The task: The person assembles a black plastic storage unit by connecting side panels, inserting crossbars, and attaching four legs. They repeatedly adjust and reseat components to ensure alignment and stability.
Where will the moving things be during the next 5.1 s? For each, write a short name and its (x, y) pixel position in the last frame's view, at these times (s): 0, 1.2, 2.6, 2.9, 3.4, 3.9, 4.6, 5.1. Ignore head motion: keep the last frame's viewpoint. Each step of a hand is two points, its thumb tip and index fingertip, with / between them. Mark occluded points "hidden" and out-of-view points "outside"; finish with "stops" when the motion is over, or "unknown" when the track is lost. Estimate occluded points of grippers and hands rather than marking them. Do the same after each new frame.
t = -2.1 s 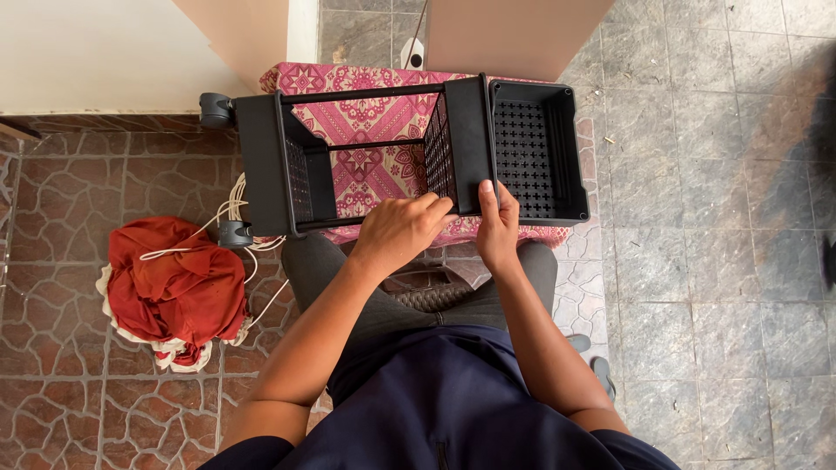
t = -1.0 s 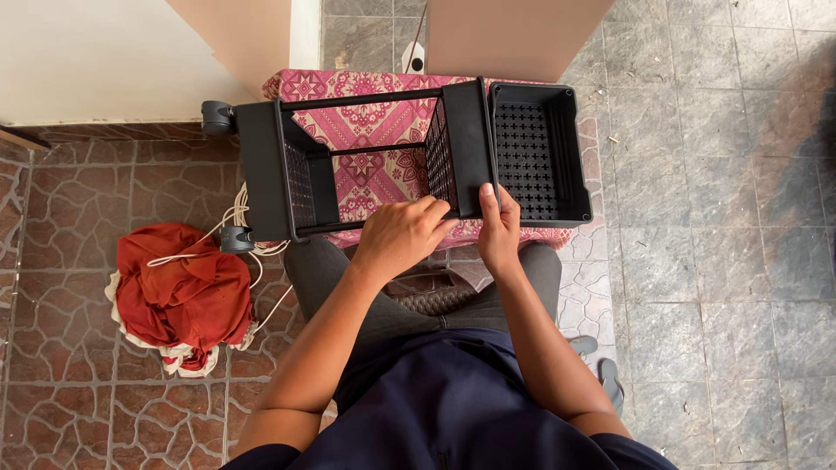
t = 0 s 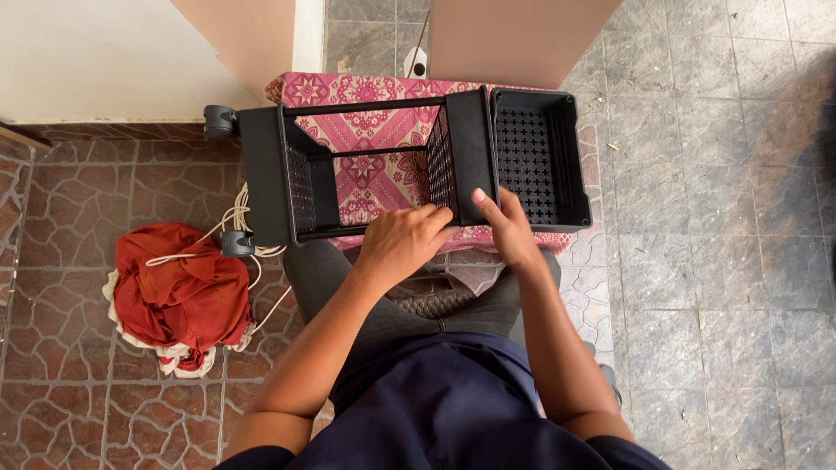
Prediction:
black plastic wheeled storage rack: (370, 170) (365, 201) (363, 190) (361, 178) (358, 178) (360, 180) (365, 183) (365, 195)
left hand: (457, 230)/(441, 221) (444, 148)/(431, 137) (459, 248)/(442, 237) (453, 237)/(440, 231) (455, 238)/(437, 234) (446, 191)/(422, 150) (442, 123)/(424, 104) (296, 118)/(235, 93)
right hand: (480, 189)/(481, 186) (462, 175)/(464, 168) (457, 157)/(463, 165) (475, 189)/(472, 197) (484, 195)/(488, 222) (485, 197)/(478, 215) (489, 200)/(482, 221) (481, 211)/(473, 220)

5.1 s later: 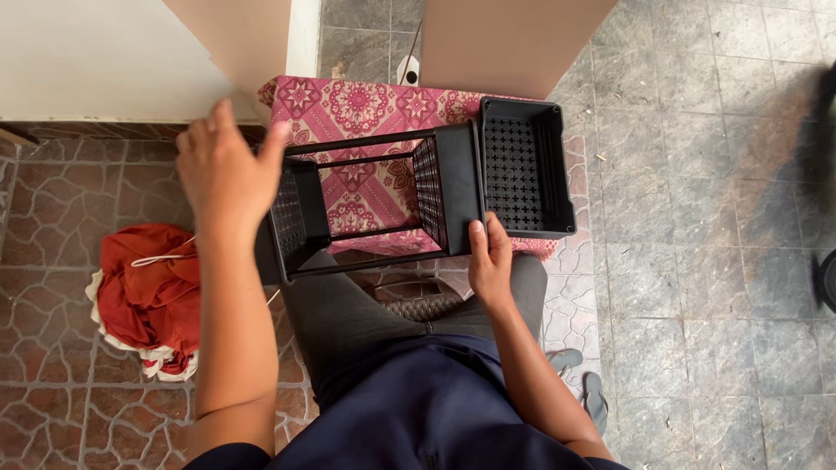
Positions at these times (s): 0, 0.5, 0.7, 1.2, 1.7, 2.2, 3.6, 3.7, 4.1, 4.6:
black plastic wheeled storage rack: (359, 205) (356, 221) (355, 226) (360, 217) (384, 198) (381, 209) (394, 152) (402, 155) (409, 163) (412, 164)
left hand: (292, 128)/(231, 103) (275, 154)/(243, 167) (252, 157)/(218, 183) (238, 165)/(218, 195) (288, 204)/(268, 195) (331, 206)/(287, 173) (325, 188)/(281, 163) (333, 185)/(288, 161) (346, 182)/(308, 163) (343, 188)/(308, 170)
right hand: (475, 223)/(467, 231) (463, 209)/(467, 212) (461, 212)/(464, 212) (481, 222)/(478, 225) (500, 248)/(492, 235) (491, 245)/(492, 231) (478, 212)/(481, 223) (479, 219)/(480, 226) (492, 211)/(496, 222) (492, 211)/(499, 218)

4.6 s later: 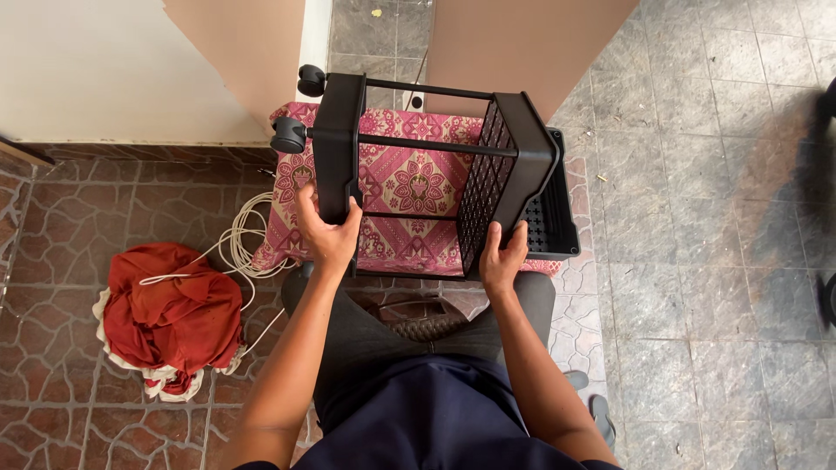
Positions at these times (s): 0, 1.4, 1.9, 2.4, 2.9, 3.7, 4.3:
left hand: (353, 199)/(321, 181) (485, 232)/(478, 218) (484, 232)/(475, 224) (485, 230)/(476, 222) (481, 232)/(473, 221) (483, 234)/(475, 218) (485, 231)/(467, 223)
right hand: (495, 221)/(502, 228) (509, 197)/(500, 208) (513, 202)/(500, 201) (515, 198)/(505, 217) (516, 197)/(508, 220) stops

